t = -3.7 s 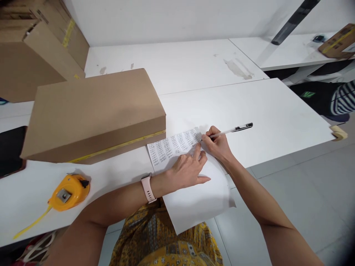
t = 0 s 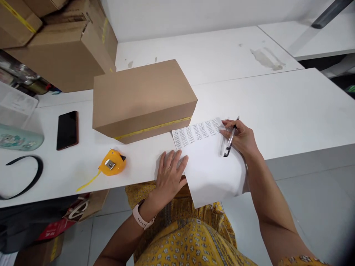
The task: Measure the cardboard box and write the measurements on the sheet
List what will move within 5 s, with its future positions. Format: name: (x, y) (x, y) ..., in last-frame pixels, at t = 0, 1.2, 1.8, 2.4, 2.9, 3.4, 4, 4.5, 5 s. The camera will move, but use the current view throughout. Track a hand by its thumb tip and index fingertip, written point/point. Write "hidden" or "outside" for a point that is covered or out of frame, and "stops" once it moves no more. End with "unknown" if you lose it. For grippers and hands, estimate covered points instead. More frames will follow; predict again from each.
black and white pen: (231, 137) (226, 155) (227, 155) (247, 140) (243, 128) (255, 132) stops
yellow tape measure: (113, 163) (113, 163) (113, 163) (113, 163) (113, 163) (118, 160) (160, 210) (42, 118) (65, 108)
left hand: (184, 175)/(187, 158) (182, 170)/(188, 156) (183, 170)/(187, 157) (184, 172)/(188, 156) (183, 179)/(186, 160) (128, 161)/(112, 150) (161, 221)/(168, 181) (42, 110)/(62, 98) (59, 92)/(78, 97)
right hand: (221, 132)/(226, 128) (219, 147)/(219, 148) (222, 146)/(224, 147) (240, 129)/(242, 130) (245, 134)/(240, 123) (206, 164)/(200, 162) (173, 208)/(178, 204) (227, 56)/(228, 71) (173, 68)/(180, 77)

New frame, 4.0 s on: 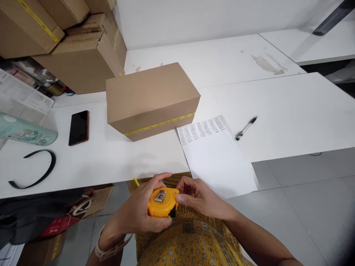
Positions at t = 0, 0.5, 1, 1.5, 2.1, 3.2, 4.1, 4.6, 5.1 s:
yellow tape measure: (163, 202) (64, 111) (82, 105) (77, 106) (164, 175) (118, 161) (141, 172) (154, 180) (150, 177)
left hand: (164, 212)/(171, 175) (66, 104)/(80, 96) (79, 90)/(93, 96) (82, 94)/(96, 100) (160, 166)/(175, 148) (130, 153)/(123, 138) (150, 172)/(153, 147) (160, 180)/(165, 159) (159, 183)/(162, 160)
right hand: (175, 200)/(180, 198) (228, 60)/(229, 73) (178, 71)/(184, 80) (175, 74)/(182, 84) (142, 68)/(153, 76) (175, 28)/(173, 49) (171, 57)/(164, 58) (167, 62)/(147, 55) (163, 65)/(148, 56)

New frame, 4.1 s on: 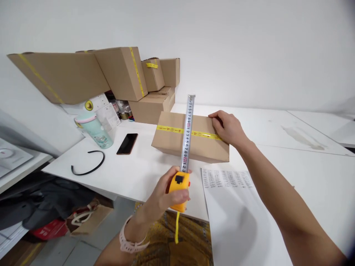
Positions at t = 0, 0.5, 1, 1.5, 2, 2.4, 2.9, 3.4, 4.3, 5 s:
black and white pen: (293, 190) (293, 190) (293, 190) (293, 190) (293, 190) (293, 190) (277, 196) (282, 195) (233, 221) (262, 222)
yellow tape measure: (179, 191) (181, 205) (178, 202) (177, 217) (193, 265) (190, 227) (162, 175) (159, 175) stops
cardboard box with yellow tape: (192, 137) (191, 138) (191, 138) (184, 148) (190, 139) stops
left hand: (188, 192)/(188, 175) (188, 206)/(191, 191) (185, 209)/(189, 191) (184, 234)/(185, 205) outside/(202, 249) (198, 244)/(188, 198) (169, 178)/(166, 166) (218, 223)/(214, 196) (202, 217)/(213, 198) (201, 217)/(212, 199)
right hand: (213, 120)/(207, 119) (210, 122)/(198, 115) (207, 123)/(198, 116) (198, 148)/(205, 135) (253, 179)/(243, 175) (233, 202)/(228, 193) (276, 187)/(277, 185) (295, 204)/(285, 192) (219, 205)/(212, 193) (253, 206)/(247, 196)

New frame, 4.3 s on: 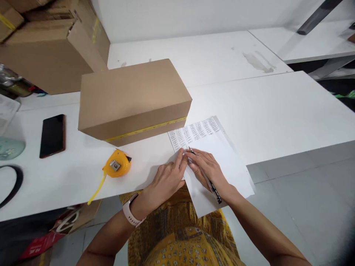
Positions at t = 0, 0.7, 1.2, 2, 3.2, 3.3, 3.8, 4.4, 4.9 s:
black and white pen: (205, 176) (229, 160) (213, 135) (207, 142) (208, 141) stops
right hand: (192, 164)/(183, 155) (221, 150)/(215, 143) (190, 137)/(189, 147) (185, 144)/(193, 148) (186, 144)/(193, 148) stops

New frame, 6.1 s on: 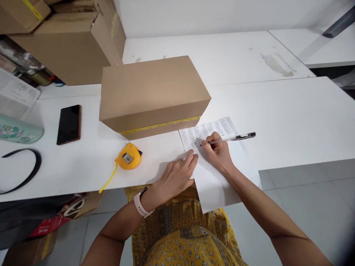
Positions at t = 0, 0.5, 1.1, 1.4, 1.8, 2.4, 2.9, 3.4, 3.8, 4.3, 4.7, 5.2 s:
black and white pen: (229, 140) (227, 139) (228, 139) (244, 141) (267, 139) (289, 140) stops
yellow tape measure: (129, 157) (129, 157) (129, 157) (129, 157) (129, 157) (172, 195) (81, 135) (55, 92) (62, 94) (51, 88) (153, 208) (166, 169)
left hand: (190, 178)/(196, 157) (190, 178)/(197, 157) (191, 178)/(197, 157) (190, 177)/(196, 156) (164, 167)/(169, 157) (172, 194)/(170, 172) (78, 125)/(90, 112) (59, 73)/(71, 84) (66, 72)/(84, 87) (52, 65)/(74, 77) (154, 196)/(171, 156) (170, 150)/(181, 148)
right hand: (202, 142)/(209, 146) (202, 142)/(209, 146) (203, 142)/(209, 146) (212, 136)/(217, 142) (266, 131)/(258, 126) (207, 173)/(194, 167) (226, 84)/(231, 106) (195, 71)/(199, 81) (185, 71)/(187, 84) (188, 68)/(192, 82) (154, 48)/(160, 68) (146, 63)/(155, 71)

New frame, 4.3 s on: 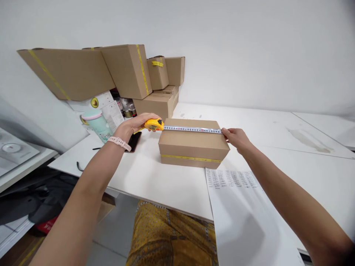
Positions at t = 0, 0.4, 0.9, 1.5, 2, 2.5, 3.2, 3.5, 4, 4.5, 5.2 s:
black and white pen: (293, 189) (293, 189) (293, 189) (293, 189) (293, 189) (293, 189) (293, 189) (293, 189) (293, 189) (293, 189) (298, 209)
yellow tape measure: (154, 124) (197, 193) (207, 175) (163, 168) (155, 141) (196, 175) (200, 181) (200, 181) (194, 209) (211, 250) (175, 173)
cardboard box with yellow tape: (192, 143) (192, 143) (192, 143) (192, 143) (193, 138) (193, 128) (193, 128) (193, 128) (189, 136) stops
left hand: (160, 117)/(162, 121) (201, 183)/(205, 175) (212, 165)/(213, 172) (169, 169)/(165, 152) (157, 138)/(158, 133) (202, 177)/(199, 166) (207, 187)/(202, 171) (207, 188)/(202, 172) (199, 225)/(194, 194) outside/(208, 218) (175, 178)/(176, 165)
right hand: (221, 128)/(222, 136) (203, 116)/(203, 125) (195, 120)/(198, 124) (233, 107)/(220, 115) (217, 119)/(218, 125) (214, 109)/(208, 109) (211, 111)/(198, 108) (208, 110)/(200, 106) (204, 143)/(202, 138) (249, 194)/(243, 190) (286, 188)/(287, 188)

